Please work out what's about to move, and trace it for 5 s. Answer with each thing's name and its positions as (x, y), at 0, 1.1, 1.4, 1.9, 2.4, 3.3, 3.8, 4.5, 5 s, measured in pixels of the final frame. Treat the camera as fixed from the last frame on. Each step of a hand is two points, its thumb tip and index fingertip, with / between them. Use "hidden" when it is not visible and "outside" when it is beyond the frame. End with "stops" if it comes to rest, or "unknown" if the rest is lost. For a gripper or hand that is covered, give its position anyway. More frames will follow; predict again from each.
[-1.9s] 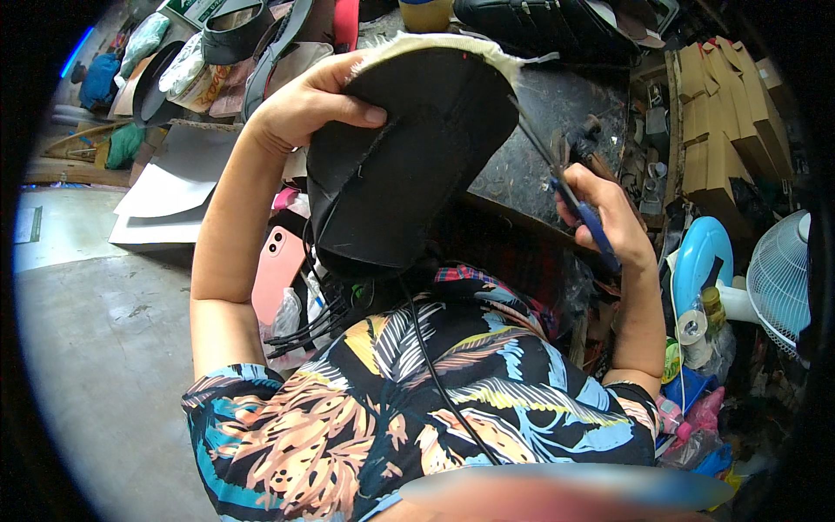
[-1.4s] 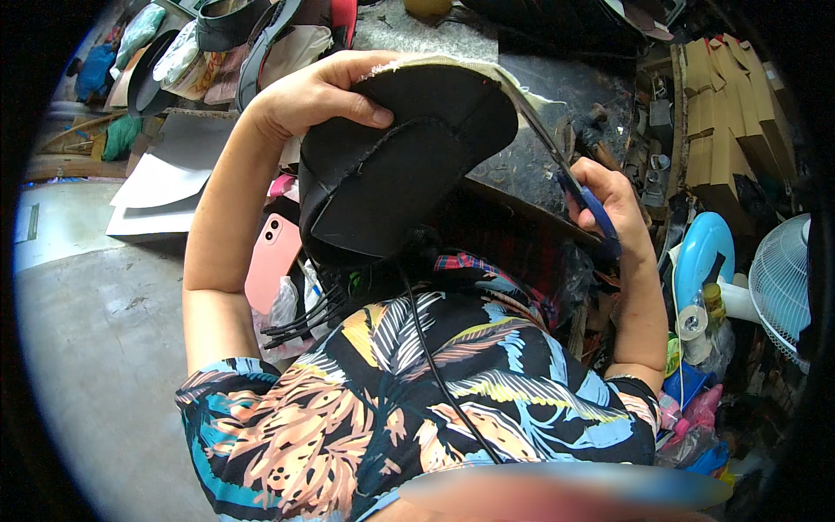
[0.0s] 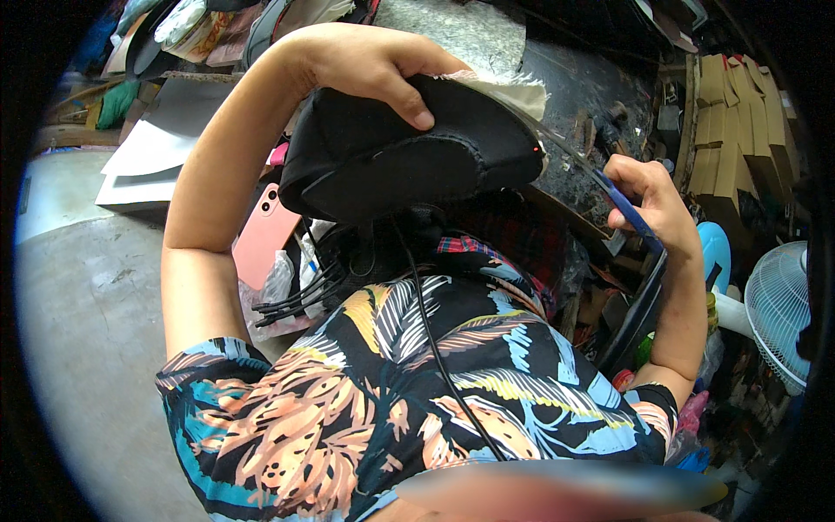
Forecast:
black shoe upper: (411, 154) (448, 141) (449, 149) (480, 141) (509, 67) outside outside hidden hidden
blue-handled scissors: (600, 180) (617, 185) (614, 183) (645, 95) (604, 78) (608, 89) stops
gray and red shoe upper with white lining: (294, 16) (294, 16) (294, 16) (294, 16) (294, 16) (294, 16) (294, 16) (313, 31) (463, 37)
strip of white fabric: (524, 99) (564, 152) (565, 162) hidden hidden (474, 111) (474, 111) (459, 147) hidden
left hand: (426, 130)/(470, 94) (448, 118)/(485, 105) (450, 127)/(476, 115) (494, 91)/(522, 76) (513, 202)/(535, 138) outside outside outside outside
right hand: (601, 224)/(613, 195) (601, 219)/(627, 180) (596, 217)/(624, 184) (628, 119)/(635, 127) (615, 94)/(621, 79) (608, 97)/(605, 86) (591, 103)/(587, 90) (445, 124)/(447, 72) (437, 168)/(413, 132)

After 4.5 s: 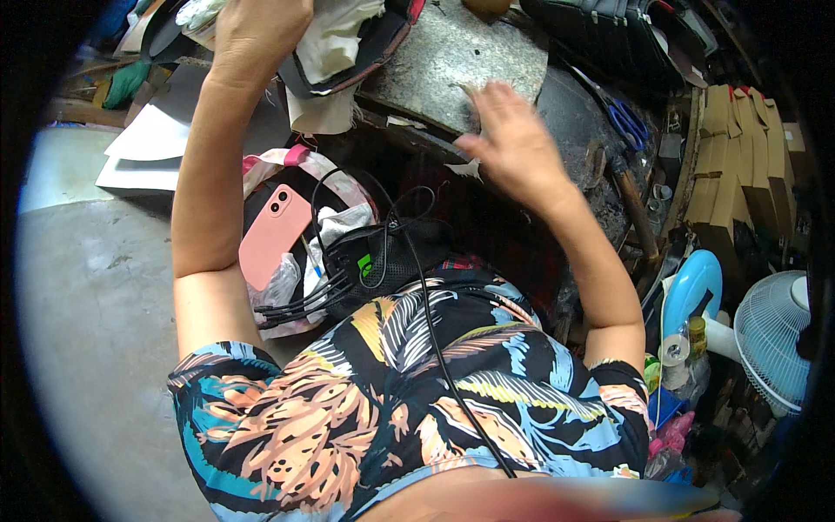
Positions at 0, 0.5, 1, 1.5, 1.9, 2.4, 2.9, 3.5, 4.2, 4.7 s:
gray and red shoe upper with white lining: (346, 37) (491, 62) (515, 110) (493, 120) (485, 108) (489, 108) (487, 125) (491, 106) (483, 99) (493, 108)
left hand: outside (455, 9)/(465, 7) (496, 106)/(516, 86) (481, 84)/(485, 75) (547, 228)/(585, 203) (456, 87)/(464, 73) (484, 141)/(504, 87) (486, 95)/(500, 68) (493, 69)/(507, 63) (491, 100)/(510, 69)
right hand: (459, 141)/(466, 90) (450, 184)/(431, 147) (534, 60)/(529, 45) (534, 80)/(527, 70) (534, 80)/(527, 72) (539, 76)/(533, 66) (557, 76)/(582, 50) (590, 171)/(606, 149) (535, 158)/(506, 118) (513, 186)/(505, 158)

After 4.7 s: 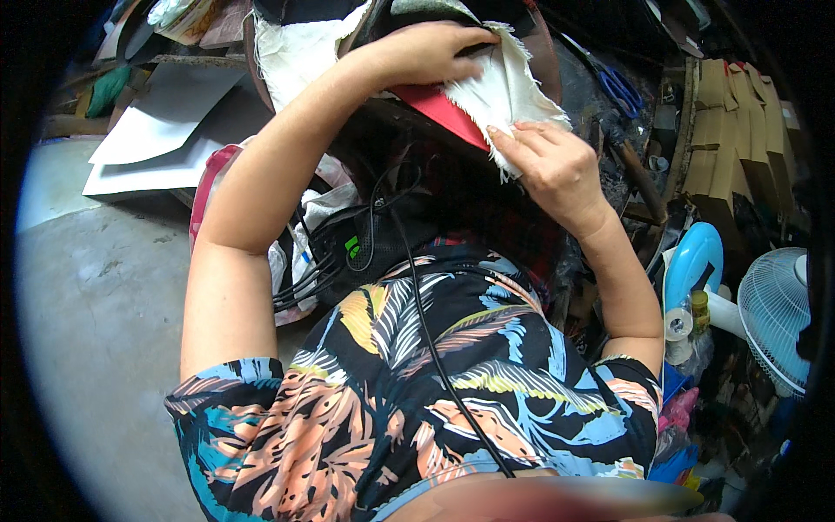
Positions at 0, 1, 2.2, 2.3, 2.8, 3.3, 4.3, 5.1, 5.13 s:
left hand: (478, 69)/(497, 38) (479, 97)/(505, 72) (483, 96)/(517, 73) (479, 94)/(512, 75) (520, 47)/(515, 30) (524, 38)/(528, 33) (515, 67)/(518, 46) (509, 45)/(505, 31) (506, 41)/(502, 29)
right hand: (506, 156)/(496, 127) (522, 76)/(541, 57) (533, 42)/(541, 34) (538, 38)/(545, 37) (538, 38)/(547, 32) (533, 34)/(541, 31) (544, 34)/(545, 25) (532, 44)/(541, 29) (532, 44)/(540, 27)

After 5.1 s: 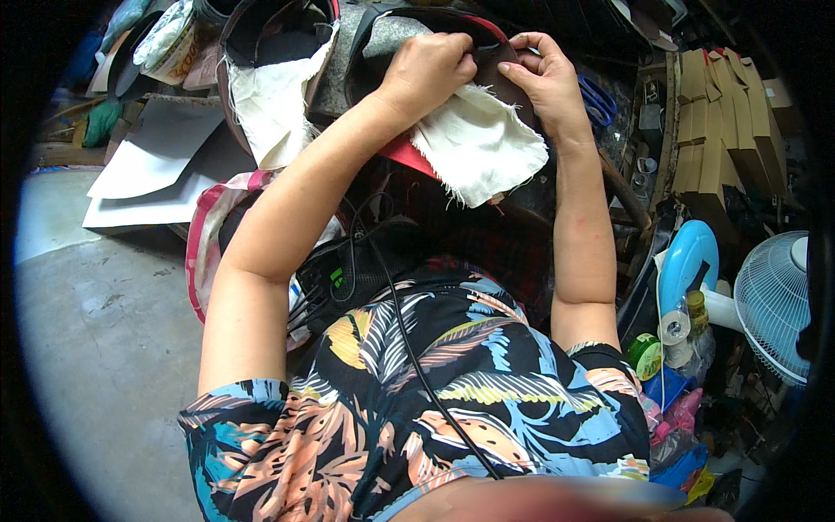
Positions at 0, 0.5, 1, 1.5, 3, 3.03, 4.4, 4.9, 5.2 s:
left hand: (473, 63)/(469, 50) (473, 68)/(469, 54) (473, 67)/(472, 56) (474, 70)/(473, 61) (500, 125)/(512, 92) (499, 125)/(512, 92) (478, 63)/(494, 44) (483, 61)/(498, 46) (484, 47)/(492, 45)
right hand: (499, 63)/(507, 44) (490, 67)/(496, 43) (489, 66)/(499, 39) (486, 67)/(502, 41) (482, 58)/(477, 46) (483, 57)/(480, 46) (493, 68)/(500, 68) (502, 81)/(512, 73) (506, 63)/(518, 69)

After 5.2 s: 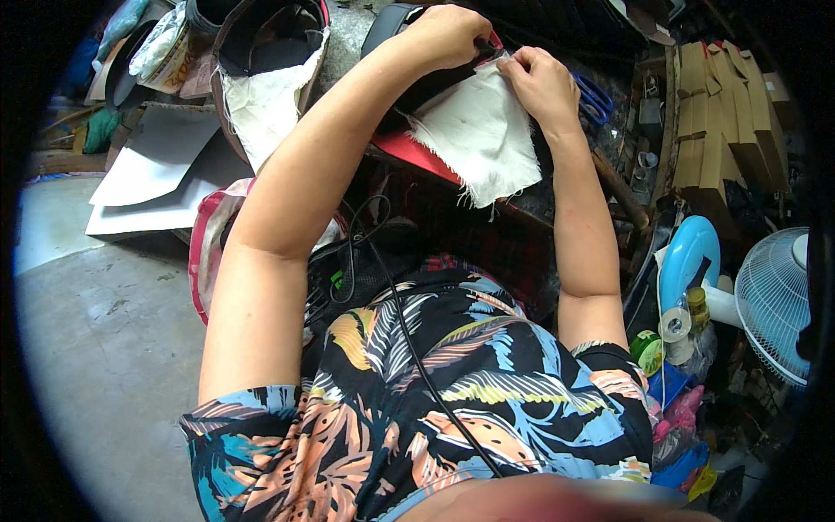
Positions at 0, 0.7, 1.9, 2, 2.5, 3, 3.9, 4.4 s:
left hand: (476, 47)/(484, 44) (485, 63)/(485, 43) (468, 51)/(467, 43) (468, 52)/(466, 43) (471, 66)/(473, 63) (460, 65)/(469, 43) (465, 66)/(459, 59) (460, 71)/(471, 58)
right hand: (498, 62)/(512, 68) (501, 70)/(519, 69) (496, 90)/(486, 64) (495, 90)/(484, 65) (496, 74)/(489, 63) (498, 74)/(492, 62) (487, 71)/(486, 62) (536, 72)/(534, 54)

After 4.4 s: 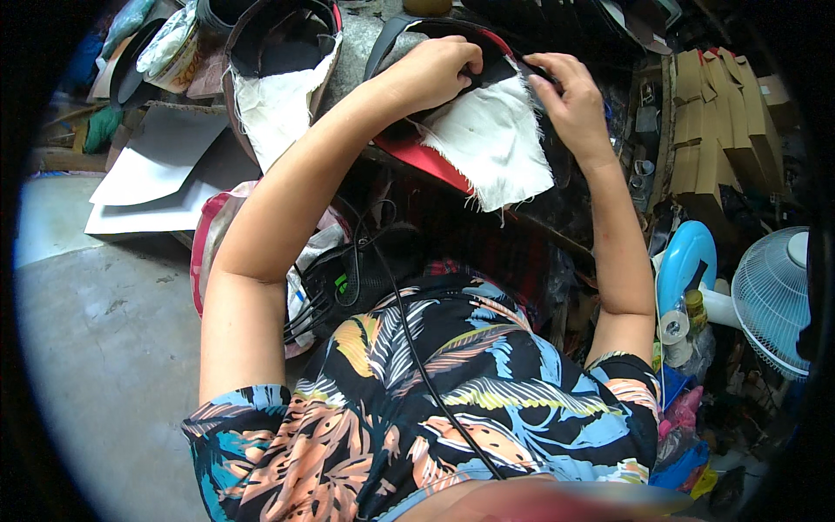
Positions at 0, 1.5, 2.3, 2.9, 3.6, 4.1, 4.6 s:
blue-handled scissors: hidden (533, 138) (546, 135) (596, 114) stops
gray and red shoe upper with white lining: (467, 110) (456, 114) (466, 114) (445, 104) (468, 79) (461, 78) (459, 73)
left hand: (466, 79)/(476, 66) (468, 78)/(472, 76) (480, 64)/(487, 63) (387, 64)/(385, 50) (408, 80)/(443, 60) (408, 89)/(427, 72) (422, 93)/(429, 84)
right hand: (539, 81)/(537, 63) (535, 157)/(587, 152) (547, 151)/(581, 147) (604, 104)/(603, 87) (502, 18)/(501, 7) (453, 77)/(424, 63) (454, 90)/(448, 77)

